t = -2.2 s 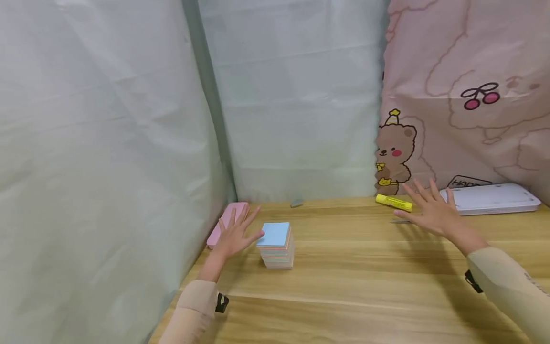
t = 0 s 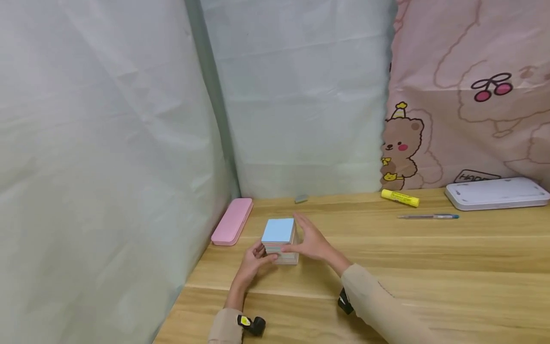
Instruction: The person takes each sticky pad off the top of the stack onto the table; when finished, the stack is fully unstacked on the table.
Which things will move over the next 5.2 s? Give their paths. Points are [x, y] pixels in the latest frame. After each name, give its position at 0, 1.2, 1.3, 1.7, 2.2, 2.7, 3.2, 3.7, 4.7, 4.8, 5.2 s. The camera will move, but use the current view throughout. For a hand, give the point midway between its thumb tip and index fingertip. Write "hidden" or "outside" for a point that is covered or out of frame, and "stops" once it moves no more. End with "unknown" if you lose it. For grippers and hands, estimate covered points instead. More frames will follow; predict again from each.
blue sticky pad: [278, 230] [279, 228] [281, 226] [296, 206] [318, 207] [324, 211] stops
left hand: [264, 246] [261, 235] stops

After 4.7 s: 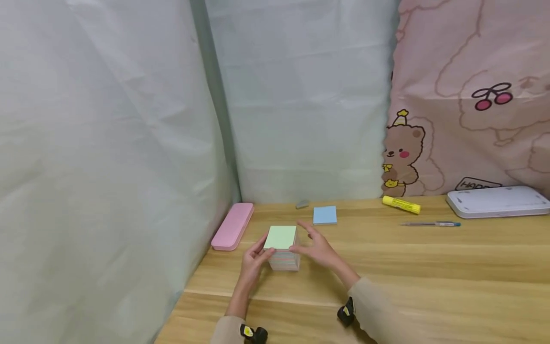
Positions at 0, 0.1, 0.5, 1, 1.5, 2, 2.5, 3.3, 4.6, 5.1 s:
green sticky pad: [280, 237] [280, 237] [280, 237] [281, 237] [285, 235] [304, 219] [343, 203] [358, 215] stops
right hand: [284, 234] [282, 235] [279, 237] [279, 237] [283, 233] [302, 216] [340, 201] [355, 213] [351, 206] [311, 218]

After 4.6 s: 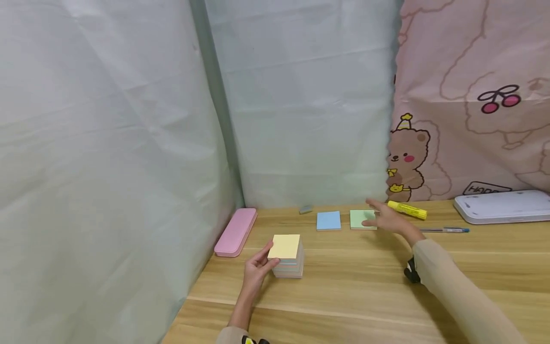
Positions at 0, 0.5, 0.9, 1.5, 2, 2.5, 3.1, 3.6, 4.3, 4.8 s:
yellow sticky pad: [284, 247] [284, 247] [284, 247] [284, 245] [290, 243] [311, 236] [322, 245] stops
right hand: [355, 211] [314, 223] [291, 238] [282, 245] [288, 242] [310, 233] [319, 242] [321, 242] [314, 232] [300, 240]

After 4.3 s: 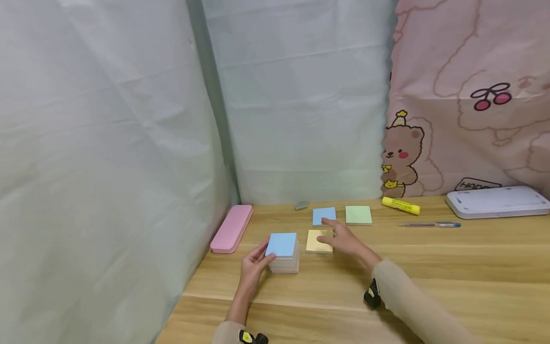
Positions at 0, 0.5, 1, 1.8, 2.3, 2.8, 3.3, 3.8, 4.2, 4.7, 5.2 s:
blue sticky pad: [281, 245] [281, 245] [281, 245] [284, 241] [298, 235] [341, 223] [358, 233] [357, 236] stops
right hand: [310, 228] [297, 236] [283, 244] [284, 241] [297, 234] [342, 222] [358, 230] [358, 234] [357, 234] [353, 225] [310, 233]

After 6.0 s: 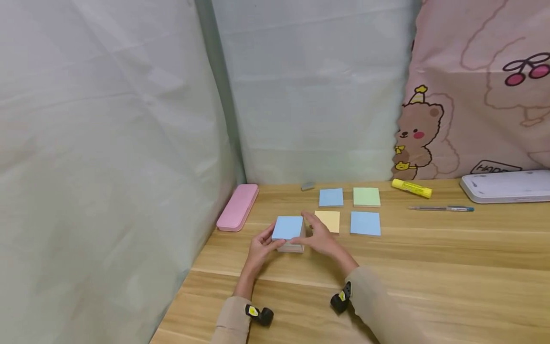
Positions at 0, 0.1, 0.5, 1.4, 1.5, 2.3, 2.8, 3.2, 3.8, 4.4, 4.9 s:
blue sticky pad: [287, 227] [287, 227] [287, 228] [292, 227] [291, 228] [307, 221] [348, 212] [383, 209] [408, 221] [408, 225] [407, 227]
right hand: [286, 226] [285, 227] [286, 226] [290, 227] [290, 227] [304, 219] [347, 211] [383, 207] [409, 218] [405, 223] [405, 224]

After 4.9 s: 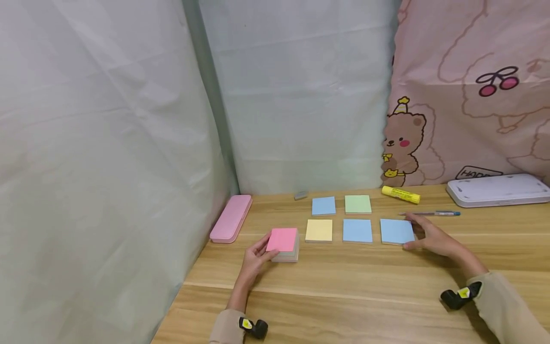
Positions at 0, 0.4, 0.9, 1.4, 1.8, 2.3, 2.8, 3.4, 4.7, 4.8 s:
pink sticky pad: [282, 240] [282, 240] [282, 240] [282, 240] [282, 240] [282, 240] [282, 240] [288, 235] [337, 226] [347, 224]
right hand: [396, 229] [396, 228] [391, 221] [356, 221] [326, 222] [291, 234] [281, 239] [284, 239] [333, 225] [343, 224]

